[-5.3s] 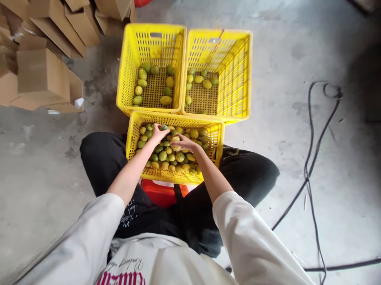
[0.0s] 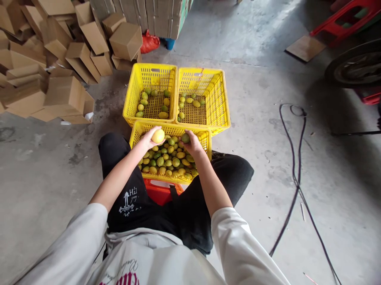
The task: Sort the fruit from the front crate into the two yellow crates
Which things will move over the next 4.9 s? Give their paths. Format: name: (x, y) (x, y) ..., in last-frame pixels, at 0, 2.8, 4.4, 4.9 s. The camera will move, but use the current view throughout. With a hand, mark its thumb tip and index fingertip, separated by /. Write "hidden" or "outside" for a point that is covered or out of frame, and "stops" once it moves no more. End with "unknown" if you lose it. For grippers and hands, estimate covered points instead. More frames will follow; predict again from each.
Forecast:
left hand: (161, 125)/(157, 129) (164, 130)/(159, 132) (153, 126)/(155, 131) (156, 129)/(154, 132)

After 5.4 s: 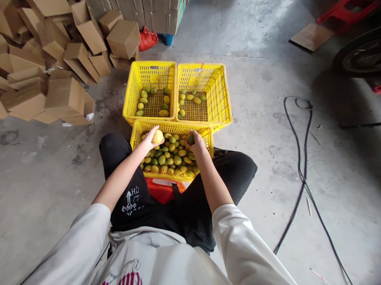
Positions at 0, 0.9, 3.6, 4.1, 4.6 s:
dark green lemon: (190, 139) (188, 138) (187, 139) (186, 139) (184, 135)

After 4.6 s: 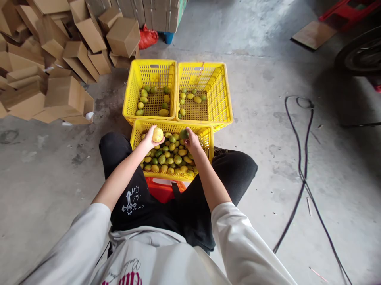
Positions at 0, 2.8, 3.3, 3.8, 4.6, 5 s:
yellow lemon: (158, 135) hidden hidden (143, 170) (155, 135) (155, 132)
dark green lemon: (184, 135) (173, 154) (174, 148) (190, 129) (192, 136) (192, 136)
right hand: (186, 125)/(186, 132) (169, 158)/(171, 152) (171, 151)/(173, 147) (187, 129)/(190, 125) (190, 125)/(191, 129) (190, 127)/(190, 130)

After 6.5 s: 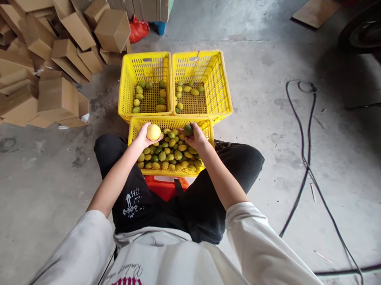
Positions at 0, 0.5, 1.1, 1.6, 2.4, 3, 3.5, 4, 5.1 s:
right hand: (190, 122)/(188, 125) (182, 122)/(184, 125) (183, 122)/(188, 124) (193, 121)/(194, 124) (185, 121)/(187, 125) (189, 124)/(187, 126) (183, 124)/(185, 127) unknown

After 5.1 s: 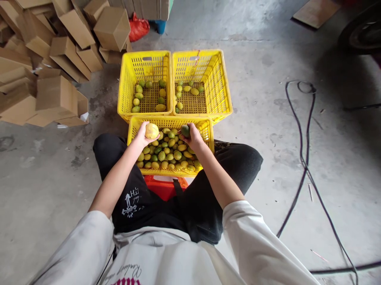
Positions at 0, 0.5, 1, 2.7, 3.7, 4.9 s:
left hand: (149, 121)/(150, 124) (149, 121)/(151, 124) (149, 120)/(151, 124) (147, 120)/(151, 123) (149, 112)/(153, 121) (157, 122)/(150, 124)

